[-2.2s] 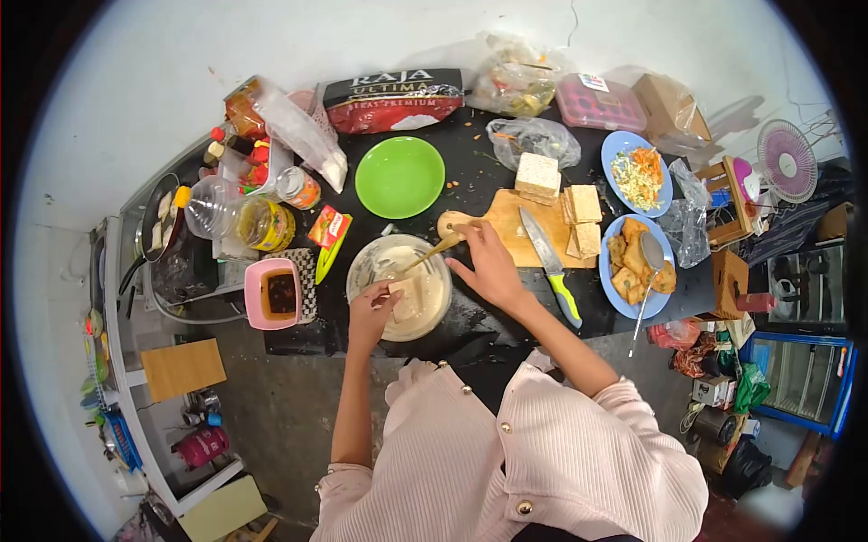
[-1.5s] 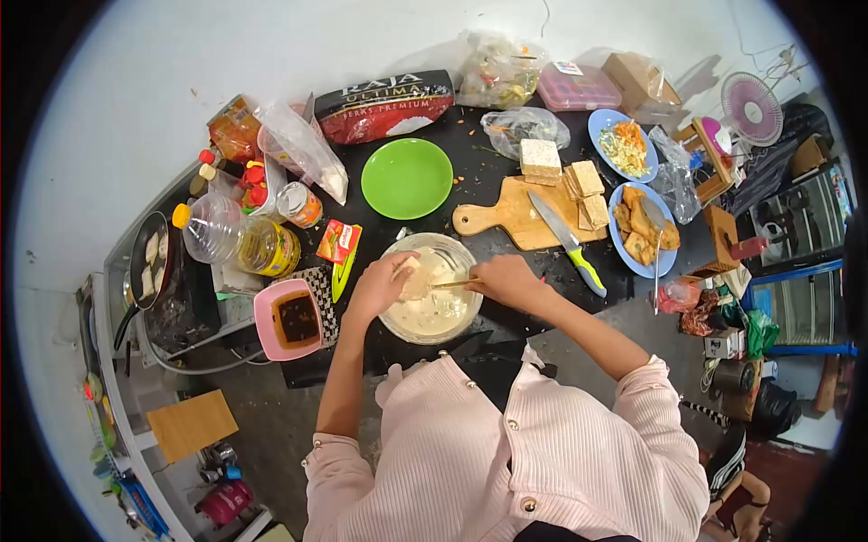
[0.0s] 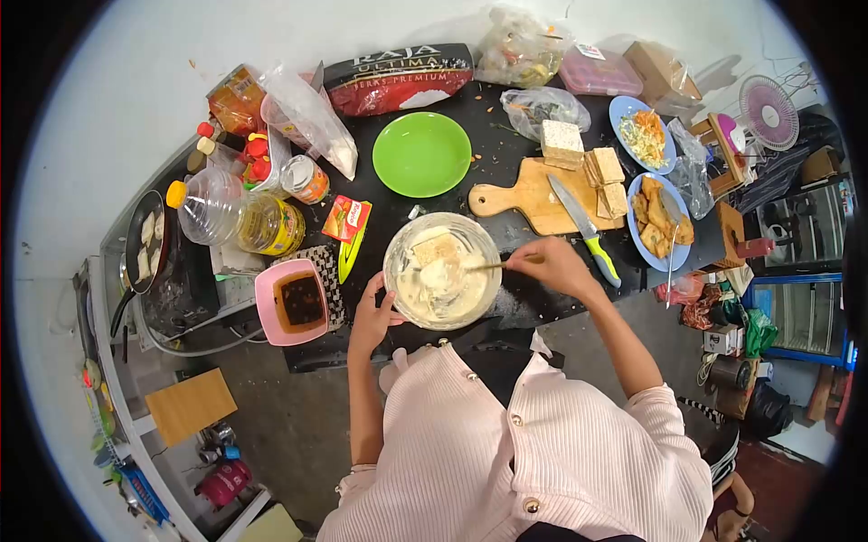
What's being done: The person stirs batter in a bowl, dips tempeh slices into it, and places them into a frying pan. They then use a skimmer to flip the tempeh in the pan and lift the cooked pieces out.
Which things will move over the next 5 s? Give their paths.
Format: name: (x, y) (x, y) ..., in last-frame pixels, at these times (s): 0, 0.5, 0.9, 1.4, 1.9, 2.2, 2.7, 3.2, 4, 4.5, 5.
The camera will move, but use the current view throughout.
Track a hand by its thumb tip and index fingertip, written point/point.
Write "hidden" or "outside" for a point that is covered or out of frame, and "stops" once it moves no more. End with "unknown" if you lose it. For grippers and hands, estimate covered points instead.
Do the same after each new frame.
gold metal spoon: (475, 268) (470, 245) (472, 237) (465, 293) (481, 243) (481, 245) (468, 254) (487, 248) (467, 270) (465, 242) (453, 286)
right hand: (513, 265)/(513, 263) (504, 251)/(505, 247) (499, 243)/(503, 240) (488, 289)/(490, 286) (512, 254)/(516, 249) (509, 258)/(512, 254) (492, 258)/(493, 255) (520, 263)/(523, 259) (500, 275)/(498, 271) (495, 258)/(492, 251) (479, 289)/(477, 286)

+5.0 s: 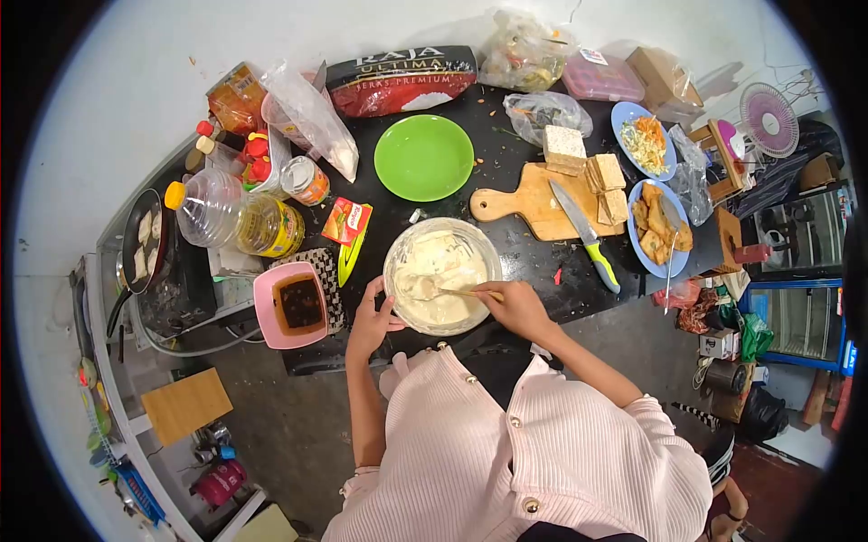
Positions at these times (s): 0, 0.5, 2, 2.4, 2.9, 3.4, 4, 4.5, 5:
gold metal spoon: (454, 291) (486, 263) (467, 249) (484, 249) (492, 269) (503, 262) (477, 264) (453, 252) (448, 250)
clear bowl of batter: (442, 276) (442, 275) (442, 275) (442, 276) (449, 267) (471, 263) stops
left hand: (393, 294)/(386, 278) (393, 294)/(386, 278) (392, 296)/(385, 280) (392, 296)/(386, 279) (403, 286)/(395, 271) (498, 300)/(507, 290) (475, 285)/(475, 304) (454, 276)/(457, 296) (450, 277)/(453, 295)
right hand: (481, 295)/(479, 291) (523, 273)/(523, 269) (499, 263)/(497, 258) (522, 270)/(518, 264) (533, 277)/(531, 272) (541, 297)/(536, 292) (617, 187)/(633, 178) (615, 176)/(626, 172) (610, 183)/(610, 178)

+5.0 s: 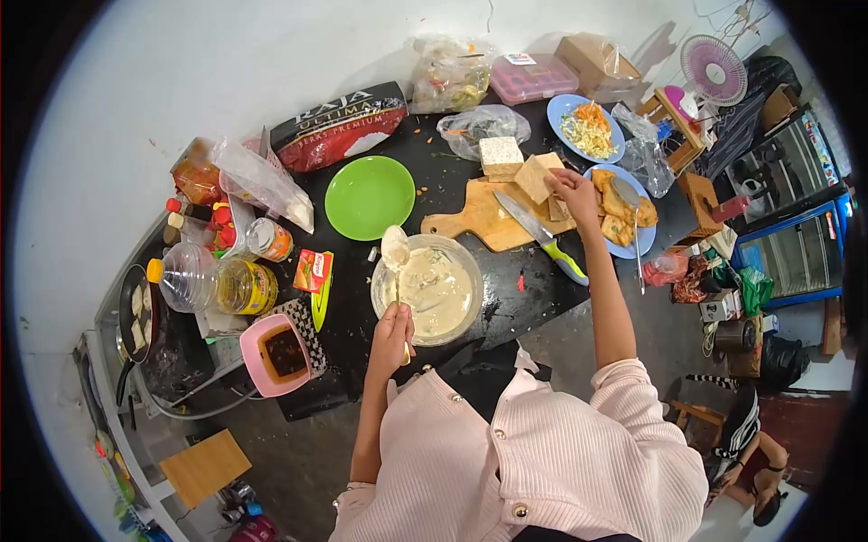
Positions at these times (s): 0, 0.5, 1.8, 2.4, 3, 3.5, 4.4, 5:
gold metal spoon: (397, 280) (417, 280) (389, 273) (354, 280) (445, 260) (428, 284) (458, 292) (451, 261)
square tempeh slice: (536, 179) (498, 204) (447, 285) (431, 316) stops
left hand: (404, 305)/(412, 321) (424, 304)/(432, 314) (437, 292)/(407, 295) (365, 293)/(382, 297) (387, 295)/(378, 279) (399, 334)/(374, 308) (395, 331)/(377, 311) (393, 329)/(379, 307)
right hand: (549, 180)/(549, 174) (509, 211)/(508, 201) (468, 288)/(465, 271) (444, 307)/(440, 297) (491, 278)/(491, 276) (470, 284)/(452, 276) (499, 289)/(498, 282) (487, 249)/(490, 251)

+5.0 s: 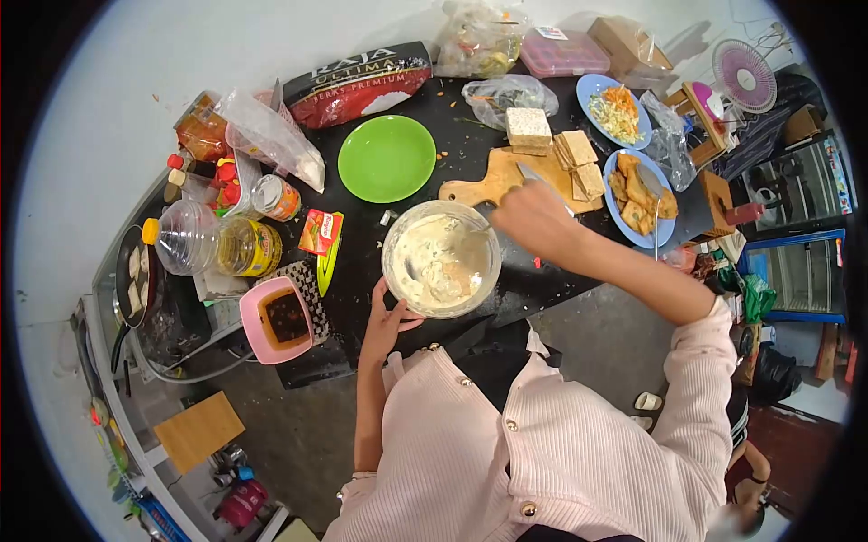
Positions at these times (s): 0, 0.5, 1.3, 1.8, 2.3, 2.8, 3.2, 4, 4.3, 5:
gold metal spoon: (475, 232) (478, 272) (476, 264) (462, 253) (457, 254) (461, 265) (483, 240) (432, 243) (472, 244) (459, 263)
right hand: (514, 222)/(517, 224) (502, 258)/(502, 256) (512, 259)/(514, 253) (497, 260)/(499, 254) (492, 259)/(494, 255) (500, 269)/(502, 264) (515, 241)/(517, 236) (462, 224)/(461, 219) (505, 232)/(506, 226) (493, 263)/(495, 258)

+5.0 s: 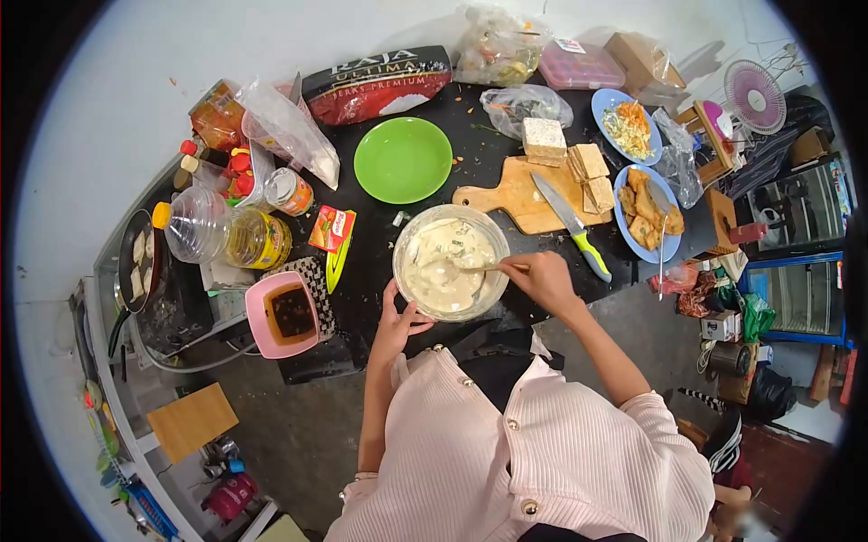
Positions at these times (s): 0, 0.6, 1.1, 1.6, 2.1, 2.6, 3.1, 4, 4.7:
gold metal spoon: (471, 268) (466, 264) (470, 255) (482, 253) (478, 245) (476, 259) stops
metal mesh skimmer: (658, 196) (658, 196) (658, 196) (658, 196) (658, 196) (658, 196) (658, 196) (555, 180) (245, 473)
left hand: (415, 300)/(396, 277) (416, 299)/(397, 277) (415, 299)/(399, 278) (415, 301)/(399, 278) (418, 301)/(401, 279) (417, 301)/(398, 279) (418, 301)/(390, 277) (539, 408)/(528, 384) (365, 504)/(352, 494)
right hand: (505, 269)/(507, 265) (500, 265)/(502, 261) (512, 265)/(513, 259) (523, 266)/(527, 261) (522, 258)/(514, 248) (511, 291)/(519, 274) (643, 269)/(664, 257) (599, 334)/(589, 331) (324, 514)/(323, 515)

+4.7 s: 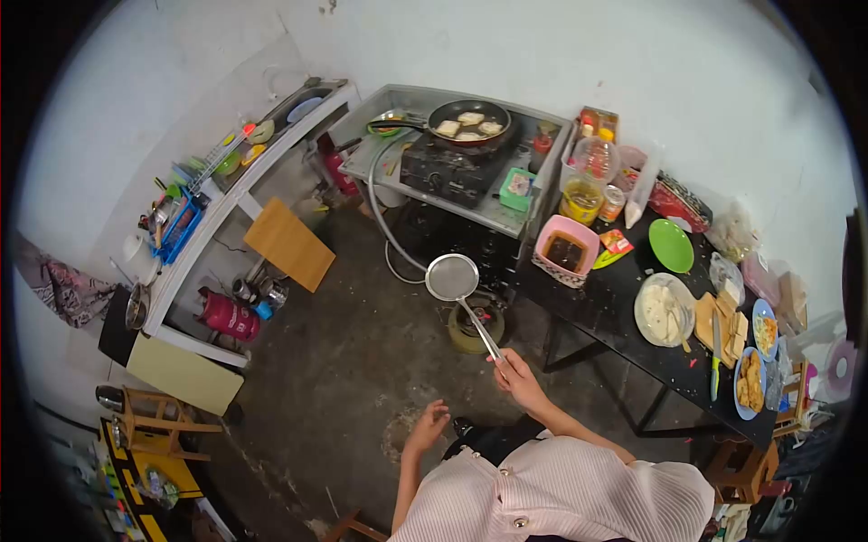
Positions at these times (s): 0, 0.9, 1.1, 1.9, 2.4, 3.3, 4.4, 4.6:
metal mesh skimmer: (452, 278) (482, 104) (473, 114) (466, 110) (462, 111) (453, 109) (437, 107) (460, 107)
battered tempeh piece: (448, 129) (448, 129) (448, 129) (448, 129) (448, 129) (448, 129) (413, 92) (407, 84)
left hand: (447, 416)/(442, 401) (350, 306)/(351, 304) (359, 267)/(362, 265) (370, 121)/(373, 120) stops
right hand: (499, 359)/(488, 362) (473, 152)/(470, 154) (471, 146)/(475, 149) (450, 133)/(456, 134) (448, 134)/(454, 135) (441, 124)/(446, 125) (428, 125)/(433, 123) (445, 123)/(451, 123)

